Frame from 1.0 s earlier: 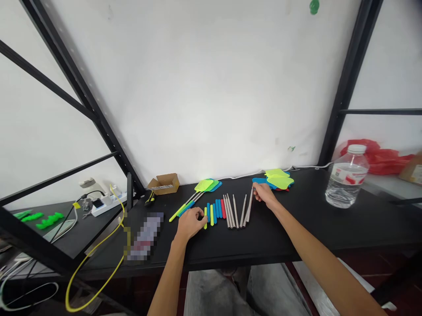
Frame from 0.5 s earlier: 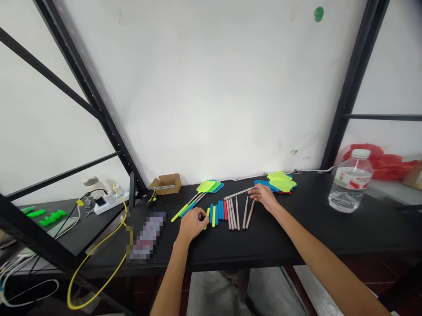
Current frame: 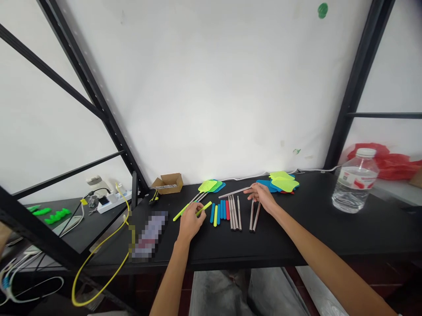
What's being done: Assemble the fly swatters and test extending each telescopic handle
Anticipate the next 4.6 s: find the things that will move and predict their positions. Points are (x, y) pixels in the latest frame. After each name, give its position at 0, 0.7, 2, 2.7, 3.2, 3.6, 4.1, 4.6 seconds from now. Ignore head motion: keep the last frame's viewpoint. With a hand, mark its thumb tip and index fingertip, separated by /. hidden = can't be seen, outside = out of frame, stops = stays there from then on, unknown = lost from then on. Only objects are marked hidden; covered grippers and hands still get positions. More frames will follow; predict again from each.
metal telescopic rod: (233, 192) (229, 198) (218, 191) (218, 192) (222, 194) (225, 196) (226, 200) (226, 204)
yellow-green swatter head: (286, 184) (286, 184) (281, 180) (275, 182) (251, 193) (252, 193) (253, 195) (252, 199)
left hand: (202, 211)/(203, 210) (205, 211)/(207, 211) (202, 207)/(206, 200) (202, 206)/(206, 200) (203, 207)/(208, 201) (205, 207)/(211, 202) (205, 210)/(211, 207) (206, 212)/(212, 210)
right hand: (251, 185)/(253, 187) (247, 187)/(248, 190) (280, 183)/(281, 180) (273, 182)/(275, 181) (255, 181)/(254, 183) (256, 181)/(255, 183) (254, 182)/(254, 185) (251, 185)/(251, 187)

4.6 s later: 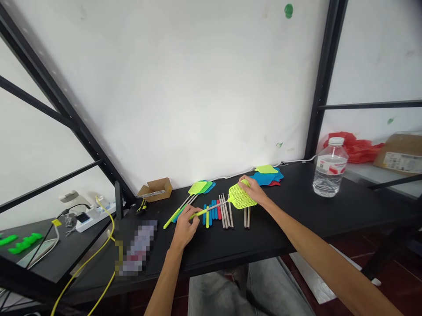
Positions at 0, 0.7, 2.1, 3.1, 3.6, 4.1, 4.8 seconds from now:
yellow-green handle grip: (200, 212) (174, 208) (165, 223) stops
metal telescopic rod: (217, 205) (181, 194) (177, 205) stops
yellow-green swatter head: (241, 196) (193, 176) (188, 190) stops
blue handle grip: (204, 215) (204, 215) (204, 215) (202, 204) (206, 207) stops
metal telescopic rod: (249, 217) (249, 217) (250, 215) (237, 197) (228, 191) (227, 192) (222, 197)
left hand: (197, 215)/(203, 212) (176, 209)/(177, 206) (203, 215)/(201, 218) (201, 212)/(199, 215) (201, 213)/(205, 209) stops
right hand: (240, 183)/(240, 184) (243, 178)/(241, 176) (243, 196)/(243, 193) (245, 183)/(244, 187) (242, 181)/(241, 184) (241, 181)/(241, 183) (234, 188)/(234, 190)

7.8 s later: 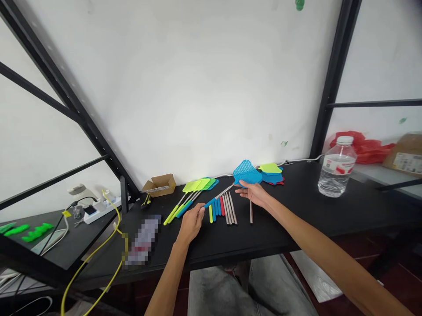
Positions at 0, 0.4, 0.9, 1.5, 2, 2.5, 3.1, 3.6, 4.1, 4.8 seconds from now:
blue handle grip: (208, 205) (200, 199) (182, 201) (173, 206) (174, 213) (176, 213) (175, 217) stops
metal telescopic rod: (224, 191) (213, 187) (193, 188) (177, 193) (179, 201) stops
blue swatter head: (247, 173) (233, 171) (209, 172) (183, 177) (187, 186) stops
metal telescopic rod: (251, 210) (251, 210) (251, 210) (251, 210) (251, 210) (251, 210) (259, 203) (241, 188) (229, 191) (230, 193)
left hand: (203, 209)/(208, 207) (194, 205)/(197, 205) (175, 207)/(178, 208) (170, 210)/(170, 213) (179, 209)/(175, 210) (178, 211)/(177, 209) (210, 216)/(206, 219) (206, 217)/(205, 218) (203, 213)/(204, 211) (203, 211)/(206, 210)
right hand: (239, 182)/(238, 183) (247, 174)/(247, 175) (250, 173)/(249, 175) (250, 174)/(248, 176) (251, 173)/(248, 177) (248, 189)/(257, 191) (244, 196)/(251, 197) (245, 181)/(242, 185) (240, 185)/(237, 187) (240, 184)/(237, 187)

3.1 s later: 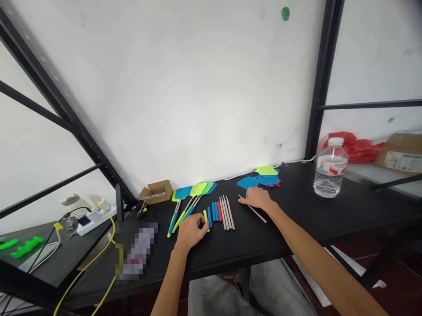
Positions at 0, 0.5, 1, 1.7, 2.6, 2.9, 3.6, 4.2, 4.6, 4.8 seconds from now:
yellow-green handle grip: (206, 219) (207, 217) (205, 213) (205, 214) (202, 208) stops
metal telescopic rod: (253, 209) (235, 195) (224, 198) (225, 199) (217, 193) (217, 193) (220, 195) stops
yellow-green swatter head: (266, 170) (266, 170) (266, 170) (266, 170) (263, 170) (263, 178) (264, 180) (242, 184) stops
left hand: (208, 222)/(203, 226) (204, 224)/(202, 225) (200, 220)/(202, 218) (200, 218)/(203, 217) (198, 213)/(202, 209) stops
right hand: (241, 200)/(249, 201) (242, 185)/(240, 189) (236, 190)/(234, 192) (236, 189)/(234, 192) (263, 174)/(264, 169) (266, 176)/(270, 177) (266, 179)/(274, 179) (246, 179)/(244, 181) stops

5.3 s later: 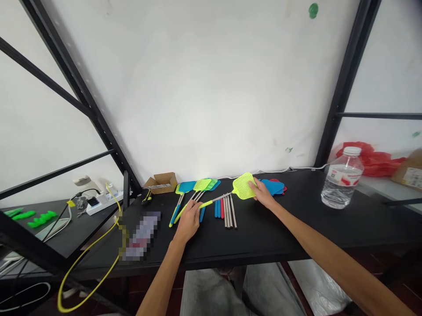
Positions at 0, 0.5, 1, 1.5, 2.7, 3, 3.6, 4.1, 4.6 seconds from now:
yellow-green handle grip: (206, 204) (202, 204) (187, 206) (181, 212) stops
metal telescopic rod: (222, 197) (218, 197) (196, 197) stops
yellow-green swatter head: (244, 186) (240, 188) (210, 184) (214, 186) stops
blue handle grip: (202, 213) (202, 213) (202, 213) (203, 209) (206, 208) (205, 205) (209, 206) (205, 203) (205, 203)
metal telescopic rod: (233, 212) (233, 212) (233, 212) (233, 212) (223, 195) (224, 194) (226, 196) (220, 193) (221, 194)
blue swatter head: (250, 183) (250, 183) (250, 183) (250, 183) (250, 183) (250, 183) (250, 183) (239, 188) (234, 196)
left hand: (200, 208)/(206, 203) (200, 206)/(201, 204) (186, 207)/(187, 208) (204, 210)/(199, 216) (203, 209)/(206, 206) (202, 208)/(205, 205) (204, 210)/(207, 208) (199, 206)/(202, 205) (200, 206)/(202, 205)
right hand: (249, 182)/(245, 183) (245, 186)/(241, 183) (238, 196)/(242, 199) (230, 199)/(239, 203) (235, 187)/(234, 188) (236, 186)/(235, 187) (227, 197)/(224, 198) (239, 191)/(241, 189) (238, 196)/(241, 186)

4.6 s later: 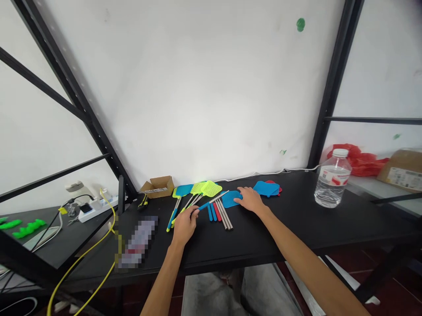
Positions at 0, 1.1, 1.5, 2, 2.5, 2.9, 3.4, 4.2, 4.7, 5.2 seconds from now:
blue handle grip: (203, 206) (204, 206) (205, 206) (205, 207) (178, 210) (177, 213) (174, 218) stops
metal telescopic rod: (219, 197) (220, 195) (220, 194) (219, 196) (182, 198) (178, 202) stops
blue swatter head: (231, 198) (240, 182) (240, 180) (238, 180) (188, 184) (183, 189) stops
blue handle grip: (210, 213) (210, 213) (210, 213) (210, 213) (210, 213) (210, 213) (199, 213) (201, 209) (200, 211) (199, 213)
metal telescopic rod: (226, 214) (226, 214) (226, 214) (226, 214) (226, 214) (226, 214) (229, 210) (228, 195) stops
left hand: (197, 210)/(200, 209) (197, 210)/(200, 209) (199, 211)/(202, 210) (200, 212)/(203, 210) (181, 209)/(179, 205) (182, 209)/(181, 205) (201, 215)/(199, 213) (198, 212)/(205, 208) (199, 214)/(204, 209) (201, 215)/(205, 210)
right hand: (235, 198)/(237, 189) (236, 186)/(240, 188) (236, 185)/(239, 188) (234, 187)/(233, 190) (231, 189)/(230, 192) (225, 207)/(229, 206) (228, 207)/(231, 210) (228, 194)/(225, 196) (227, 194)/(223, 196) (225, 197)/(220, 200)

